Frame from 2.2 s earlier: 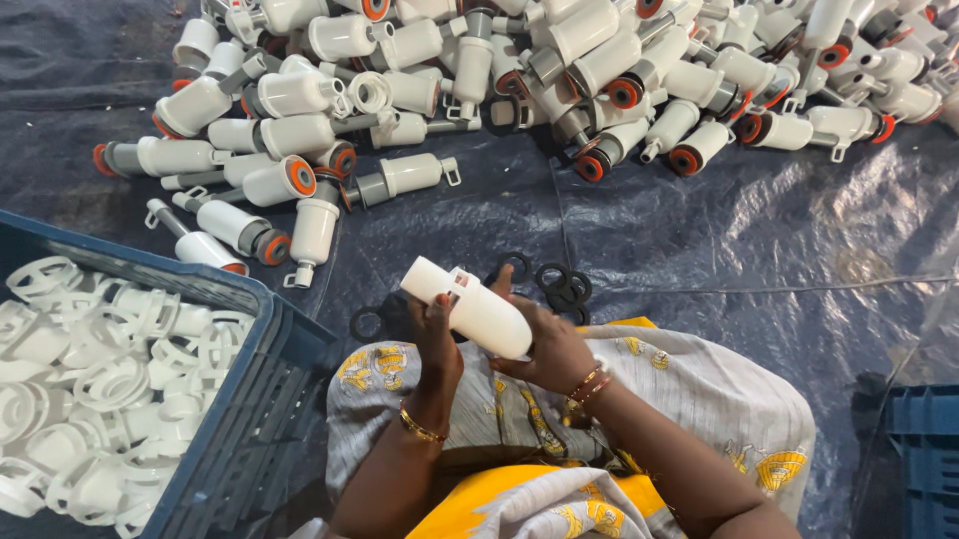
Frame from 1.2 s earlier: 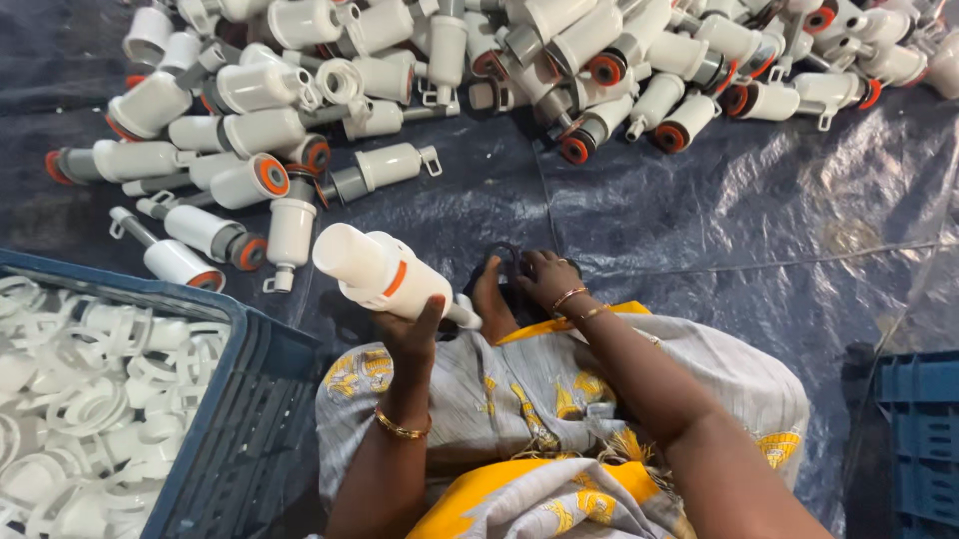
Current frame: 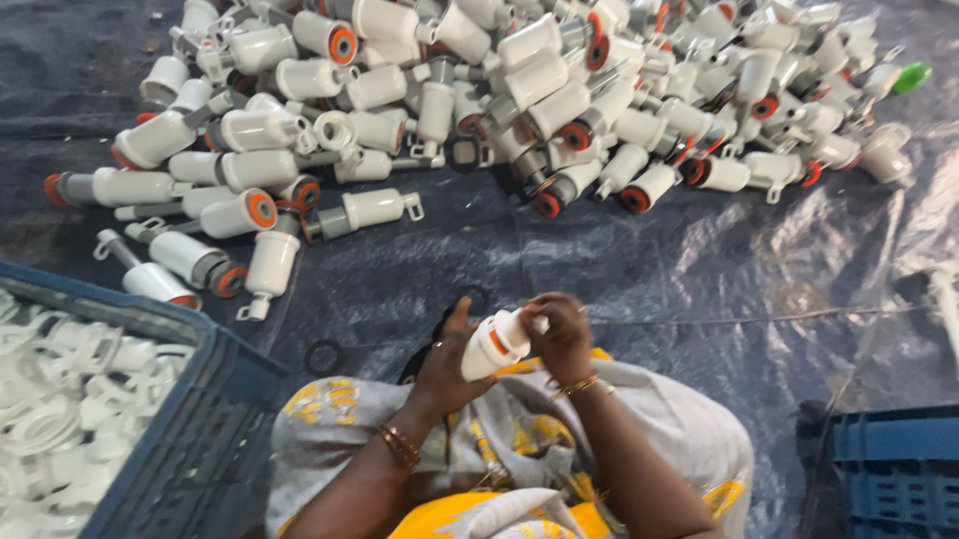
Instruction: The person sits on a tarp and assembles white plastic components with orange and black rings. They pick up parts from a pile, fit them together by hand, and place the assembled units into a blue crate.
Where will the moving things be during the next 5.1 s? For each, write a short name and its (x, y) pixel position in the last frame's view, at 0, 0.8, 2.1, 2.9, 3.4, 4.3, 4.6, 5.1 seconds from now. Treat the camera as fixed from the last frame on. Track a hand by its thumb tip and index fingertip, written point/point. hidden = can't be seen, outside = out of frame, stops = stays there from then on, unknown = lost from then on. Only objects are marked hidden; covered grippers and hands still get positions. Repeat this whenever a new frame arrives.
white flush valve with fitted base: (498, 343) (496, 348) (546, 381) hidden hidden hidden hidden hidden
black rubber ring: (523, 325) (525, 335) (556, 376) hidden hidden hidden hidden hidden
white and grey valve body with orange seal: (274, 259) (274, 259) (274, 259) (274, 259) (274, 259) (375, 264) (508, 347) (442, 385)
left hand: (494, 379)/(485, 321) (496, 375)/(489, 321) (539, 410)/(524, 358) (431, 331)/(417, 305) (312, 257)/(284, 241) (397, 259)/(364, 263) (479, 375)/(484, 336) (391, 417)/(407, 358)
right hand: (525, 316)/(533, 310) (535, 314)/(529, 307) (558, 402)/(571, 341) (654, 324)/(683, 304) (497, 404)/(494, 389) (490, 356)/(486, 354) (573, 310)/(525, 317) (558, 387)/(511, 363)

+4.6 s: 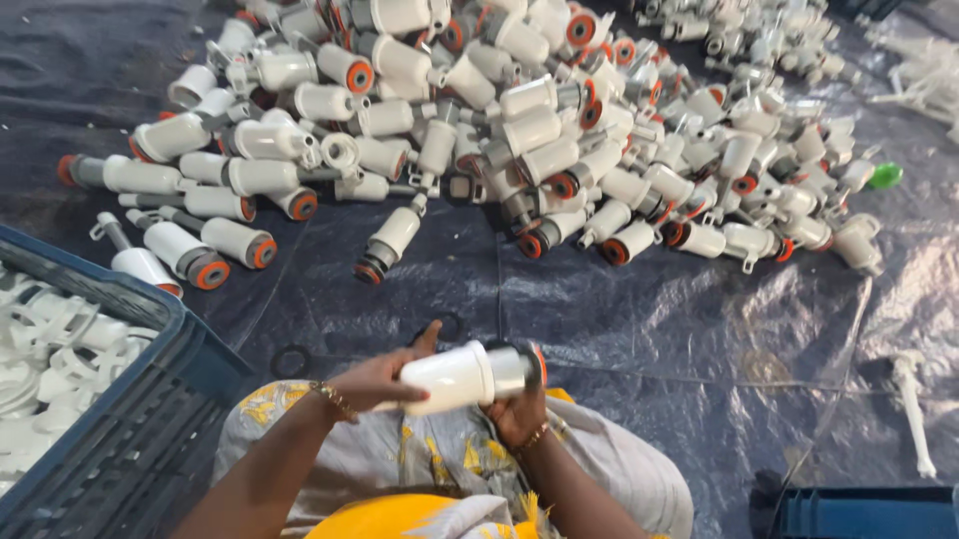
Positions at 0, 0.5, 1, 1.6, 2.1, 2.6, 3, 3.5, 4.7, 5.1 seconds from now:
white and grey valve body with orange seal: (468, 377) (397, 404) (421, 386) (402, 382) (406, 382) (425, 411) (413, 365) (405, 374) stops
white slotted plastic valve base: hidden hidden hidden hidden (106, 249) (435, 389) (444, 407) (438, 418) (447, 421) (447, 422)
left hand: (428, 396)/(442, 362) (335, 424)/(363, 372) (162, 265)/(161, 242) (72, 414)/(48, 395) (98, 268)/(60, 226) (422, 392)/(408, 345) (429, 409)/(421, 365) (429, 438)/(423, 390) (446, 445)/(427, 393) (446, 446)/(427, 394)
right hand: (532, 348)/(487, 349) (502, 418)/(462, 391) (456, 416)/(444, 388) (426, 428)/(428, 406) (434, 408)/(431, 403) (443, 422)/(431, 409) (471, 390)/(448, 380) (464, 399)/(434, 392) (464, 400)/(441, 393) (463, 403)/(443, 395)

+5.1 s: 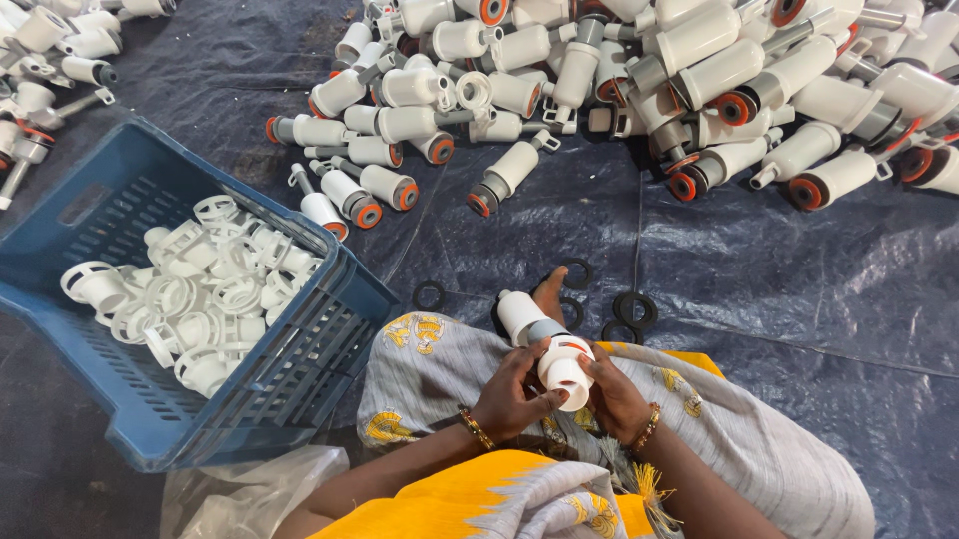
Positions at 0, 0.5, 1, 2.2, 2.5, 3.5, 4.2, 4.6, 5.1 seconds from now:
white and grey valve body with orange seal: (530, 325) (529, 324) (524, 315) (519, 335) stops
white slotted plastic valve base: (566, 373) (567, 371) (571, 353) (562, 395) (563, 399) (550, 384) (565, 370) (548, 379) (546, 379)
left hand: (563, 397)/(547, 342) (565, 398)/(549, 342) (575, 391)/(576, 338) (546, 385)/(544, 363) (548, 389)/(546, 372) (534, 374)/(536, 365) (527, 356)/(539, 360) (541, 368)/(539, 374) (526, 362)/(531, 353)
right hand: (585, 356)/(565, 344) (586, 353)/(564, 343) (580, 315)/(565, 317) (571, 369)/(553, 357) (565, 368)/(549, 357) (560, 401)/(555, 351) (590, 377)/(566, 349) (556, 390)/(551, 352) (548, 398)/(557, 350)

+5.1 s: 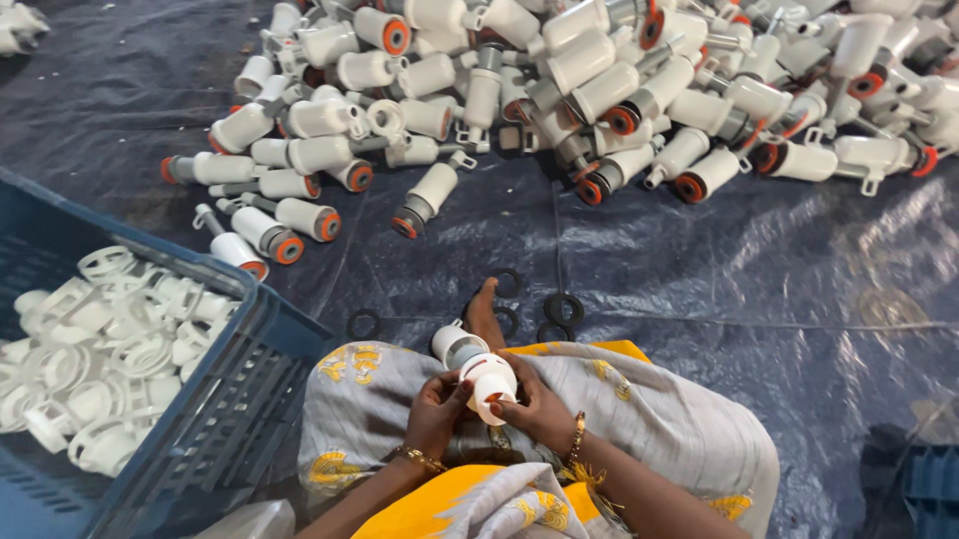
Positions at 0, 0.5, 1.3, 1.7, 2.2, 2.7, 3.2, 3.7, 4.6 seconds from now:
white slotted plastic valve base: (490, 388) (488, 382) (490, 378) (488, 374) (491, 383) (491, 424) (485, 392) (496, 412) (476, 416)
left hand: (469, 374)/(473, 365) (465, 373)/(470, 361) (470, 374)/(465, 363) (469, 365)/(468, 356) (472, 377)/(471, 359) (487, 404)/(486, 380) (470, 375)/(475, 366) (487, 406)/(478, 382) (494, 415)/(489, 390)
right hand: (494, 406)/(497, 358) (491, 401)/(491, 373) (496, 393)/(483, 380) (506, 391)/(490, 357) (499, 399)/(497, 364) (501, 449)/(490, 382) (494, 411)/(493, 367) (503, 444)/(497, 372) (471, 369)/(476, 376)

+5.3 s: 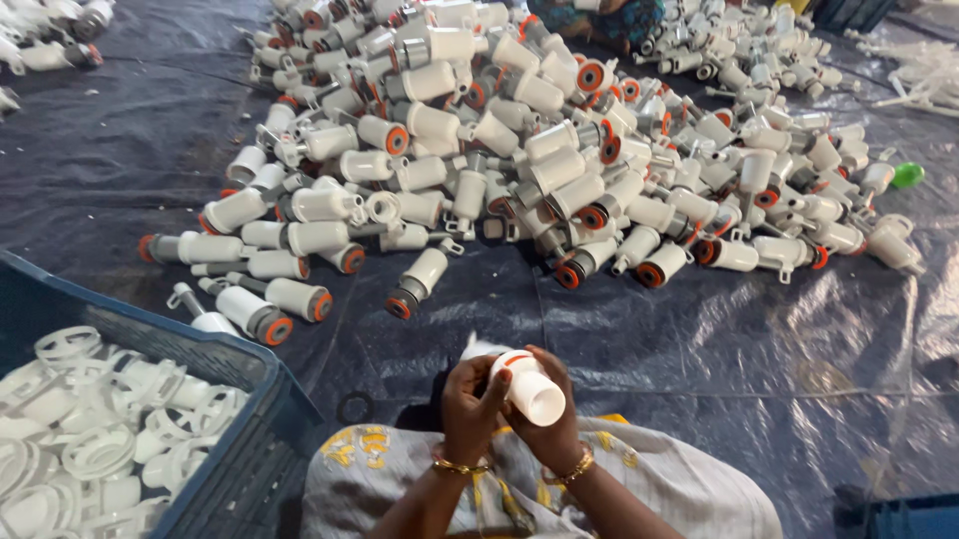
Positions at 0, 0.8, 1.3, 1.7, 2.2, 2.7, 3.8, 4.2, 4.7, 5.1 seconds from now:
white and grey valve body with orange seal: (487, 361) (459, 386) (472, 400) (455, 399) (457, 396) (458, 398) (445, 361) (451, 354) (457, 381) (475, 385)
white slotted plastic valve base: (527, 388) (510, 404) (503, 401) (494, 419) (499, 407) (494, 396) (475, 403) (486, 402) (493, 434) (507, 465)
left hand: (502, 377)/(499, 369) (464, 386)/(477, 385) (452, 384)/(470, 393) (471, 406)/(475, 408) (456, 398)/(472, 403) (444, 402)/(456, 400) (445, 402)/(458, 380) (457, 410)/(461, 392) (484, 428)/(487, 407) (510, 453)/(506, 424)
right hand: (499, 407)/(533, 356) (497, 415)/(513, 372) (484, 416)/(507, 372) (469, 439)/(498, 383) (480, 425)/(507, 379) (473, 413)/(499, 369) (473, 427)/(490, 385) (491, 423)/(497, 387) (494, 460)/(508, 400) (505, 499)/(517, 425)

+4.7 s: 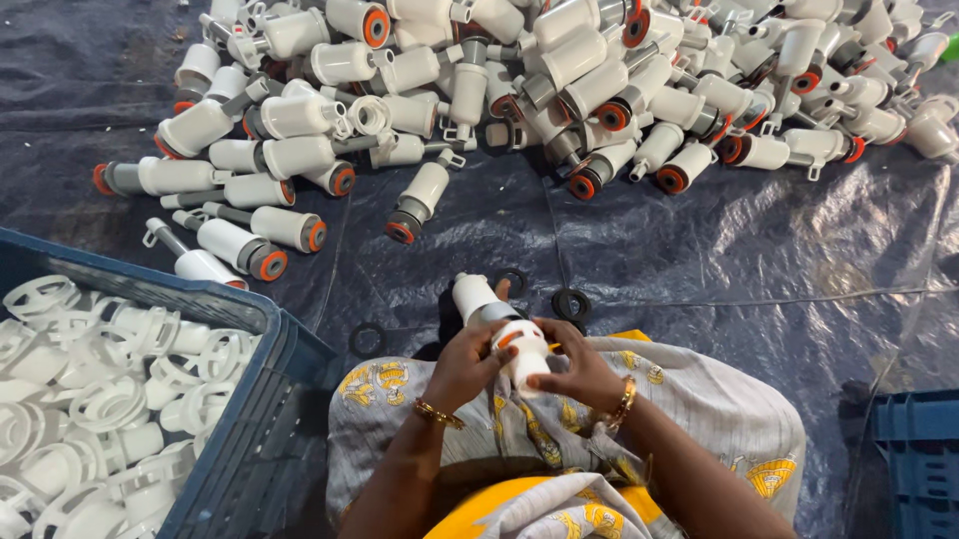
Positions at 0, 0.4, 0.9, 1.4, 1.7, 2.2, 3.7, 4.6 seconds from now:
white and grey valve body with orange seal: (481, 305) (499, 307) (493, 303) (481, 300) (463, 344) (482, 372) (500, 374) (498, 376)
white slotted plastic valve base: (523, 356) (538, 384) (531, 370) (534, 331) (519, 355) (531, 389) (549, 379) (537, 405)
left hand: (514, 352)/(514, 329) (541, 373)/(533, 344) (531, 350)/(521, 338) (500, 313)/(506, 304) (490, 331)/(497, 330) (537, 384)/(510, 364) (522, 369)/(528, 373) (523, 391)/(514, 382)
right hand: (527, 383)/(534, 321) (539, 416)/(544, 344) (538, 382)/(536, 343) (570, 324)/(530, 318) (545, 337)/(499, 324) (550, 390)/(498, 356) (578, 355)/(544, 343) (559, 413)/(528, 383)

